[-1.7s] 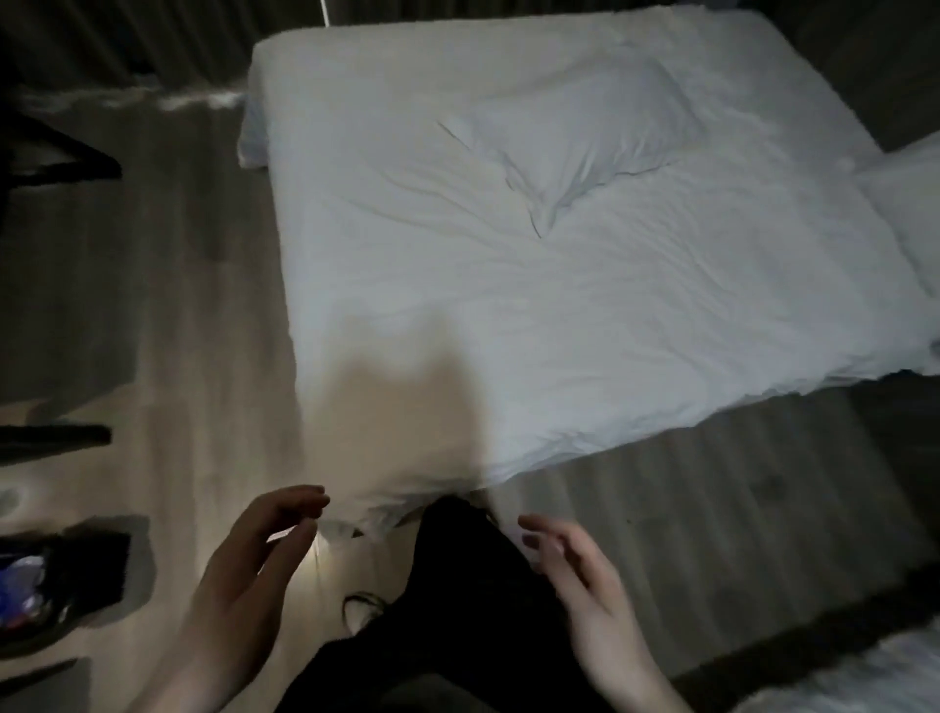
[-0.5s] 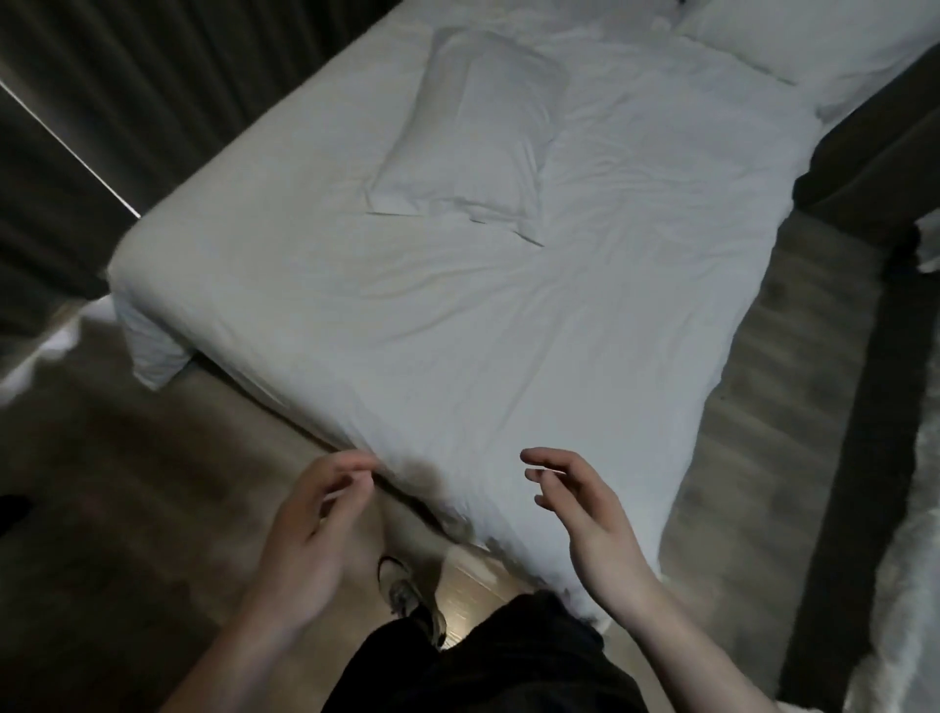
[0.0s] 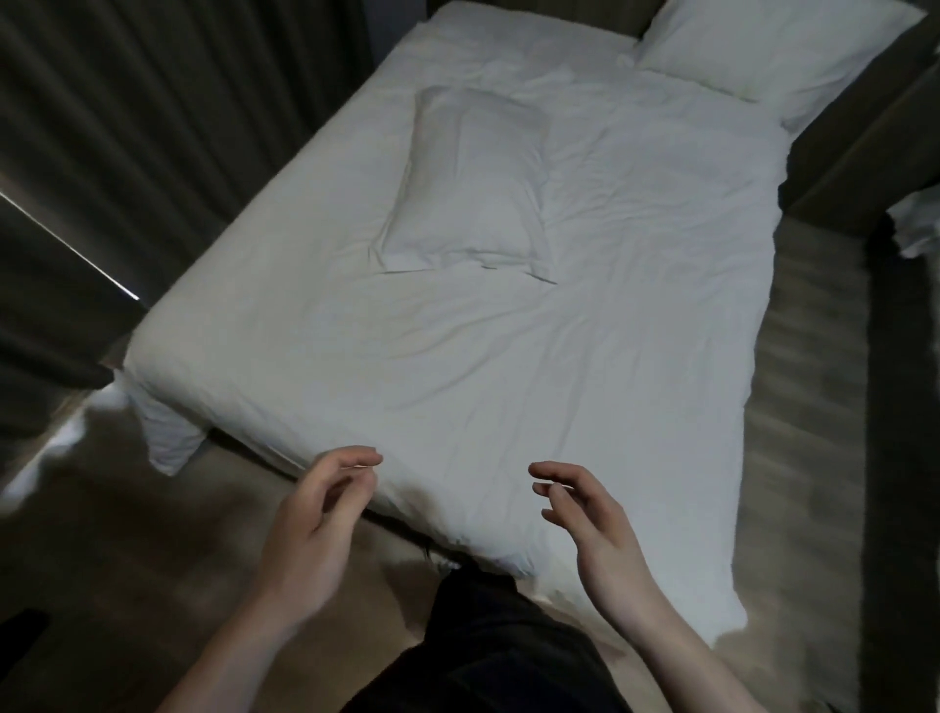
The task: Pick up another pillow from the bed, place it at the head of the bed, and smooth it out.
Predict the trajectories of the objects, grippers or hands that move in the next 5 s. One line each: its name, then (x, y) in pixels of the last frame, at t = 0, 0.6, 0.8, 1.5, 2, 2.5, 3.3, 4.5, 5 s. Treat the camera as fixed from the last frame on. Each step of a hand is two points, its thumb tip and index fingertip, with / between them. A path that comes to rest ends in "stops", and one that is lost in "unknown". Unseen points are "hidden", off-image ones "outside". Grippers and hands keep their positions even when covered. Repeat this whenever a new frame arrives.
white pillow with yellow lettering: (470, 181) (470, 181) (470, 181) (470, 181) (470, 181) (470, 181) (470, 181) (470, 181) (437, 139)
left hand: (373, 475)/(382, 467) (92, 379)/(119, 367) outside/(1, 351) outside outside outside outside (432, 99)/(422, 116) (386, 64)/(376, 53)
right hand: (553, 487)/(531, 472) (273, 363)/(271, 359) (129, 345)/(138, 341) outside outside outside (159, 50)/(160, 37) (391, 119)/(393, 123) (411, 102)/(418, 106)

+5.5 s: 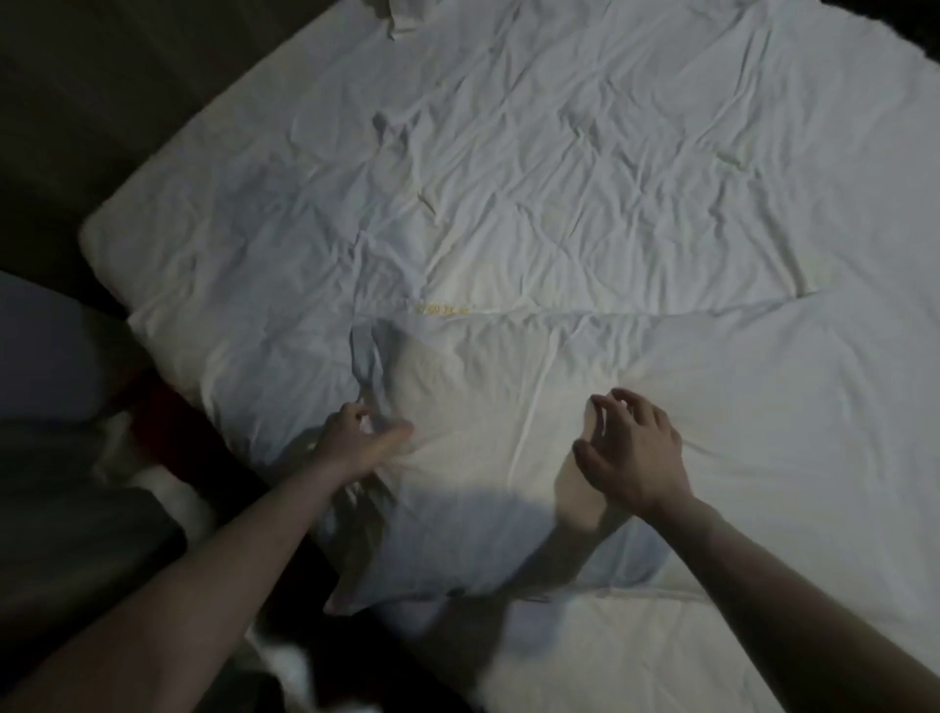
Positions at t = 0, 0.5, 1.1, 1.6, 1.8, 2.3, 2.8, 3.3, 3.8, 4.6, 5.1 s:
white pillow with yellow lettering: (609, 456) (621, 463) (483, 608) (350, 610) (252, 530) (131, 399) (142, 238) (77, 93) (133, 125) (134, 96) (131, 82)
left hand: (415, 425)/(373, 418) (452, 429)/(417, 421) outside outside outside outside outside outside outside outside outside
right hand: (577, 447)/(597, 402) (587, 439)/(611, 406) (496, 526)/(555, 531) (201, 682)/(306, 660) (37, 567)/(170, 548) outside/(33, 332) outside/(43, 105) outside (38, 19)/outside outside outside

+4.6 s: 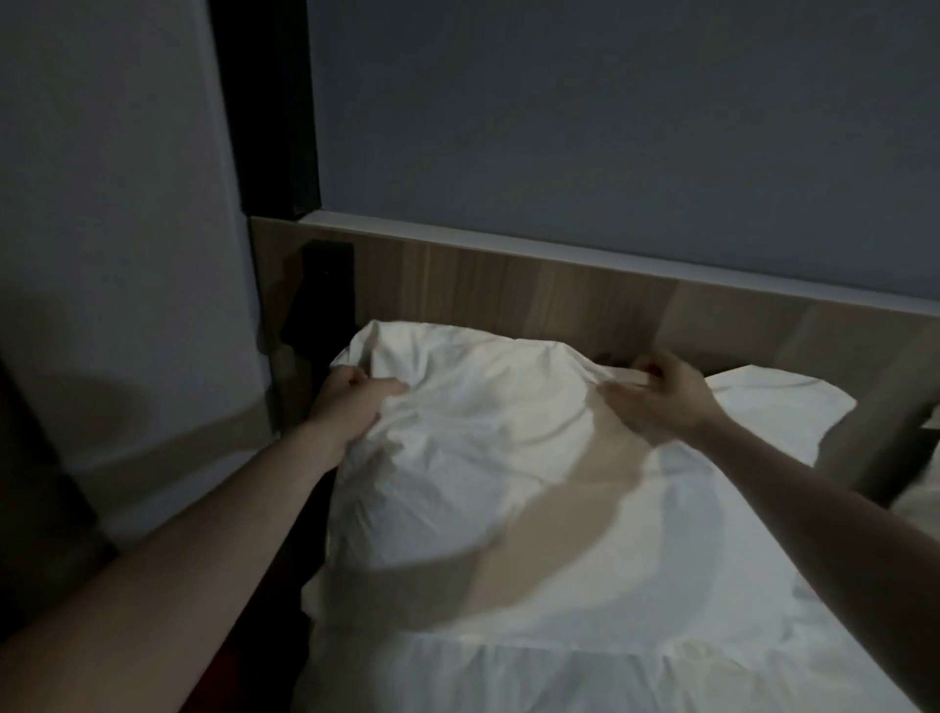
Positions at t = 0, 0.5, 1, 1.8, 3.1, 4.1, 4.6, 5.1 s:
white pillow with yellow lettering: (566, 503) (579, 498) (580, 484) (533, 463) (576, 475) (577, 491) (576, 488) (558, 475)
left hand: (414, 383)/(384, 385) (427, 316)/(410, 335) (441, 280)/(428, 283) (429, 459)/(373, 445) (381, 505)/(383, 534) (396, 503)/(380, 529) (419, 524)/(380, 506) (411, 558)/(387, 562)
right hand: (608, 386)/(632, 385) (660, 348)/(660, 372) (681, 310)/(669, 326) (754, 521)/(754, 560) (830, 518)/(813, 516) (797, 513)/(790, 521) (773, 529)/(788, 538) (778, 559)/(783, 577)

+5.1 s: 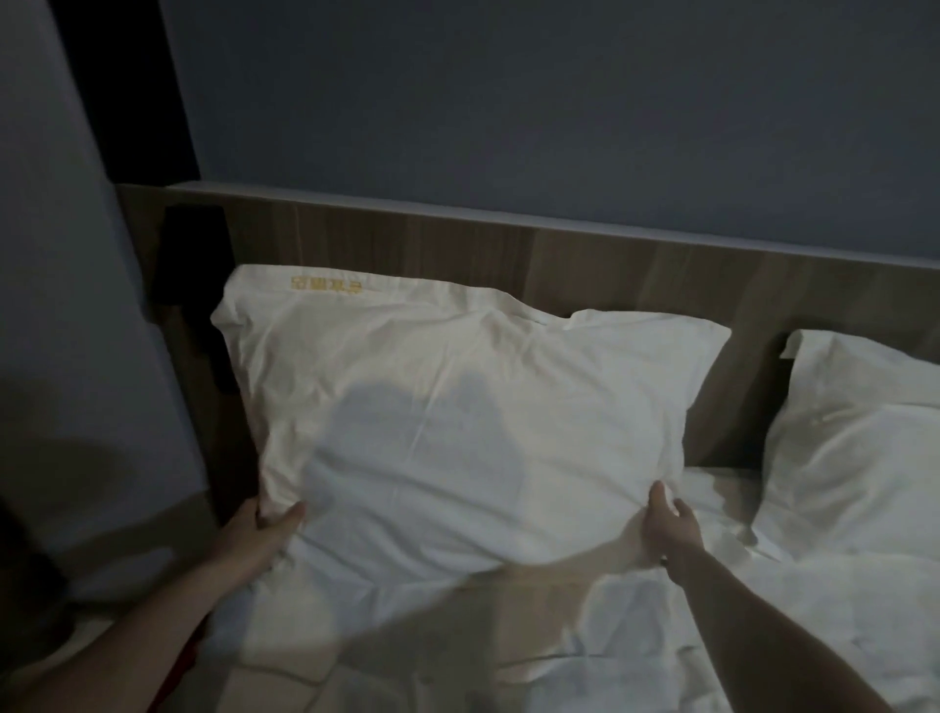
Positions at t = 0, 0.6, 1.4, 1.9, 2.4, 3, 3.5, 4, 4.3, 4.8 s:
white pillow with yellow lettering: (470, 434) (453, 402) stops
white pillow with yellow lettering: (874, 448) (874, 448) (874, 448) (929, 447) (896, 449) (889, 442) (885, 434) (878, 439) (871, 449) (871, 449)
left hand: (302, 505)/(283, 514) (379, 529)/(372, 493) (843, 520)/(771, 458) (862, 436)/(848, 439) (876, 418)/(871, 388) (851, 357)/(820, 373) (813, 336)/(814, 326) (824, 450)/(825, 394) (805, 472)/(817, 423) (533, 543)/(537, 473)
right hand: (654, 484)/(668, 504) (701, 520)/(708, 513) (866, 527)/(918, 537) (876, 517)/(934, 510) (858, 515)/(897, 516) (843, 515)/(895, 498) (846, 516)/(899, 502) (834, 516)/(893, 499) (796, 519)/(854, 496) (736, 564)/(761, 536)

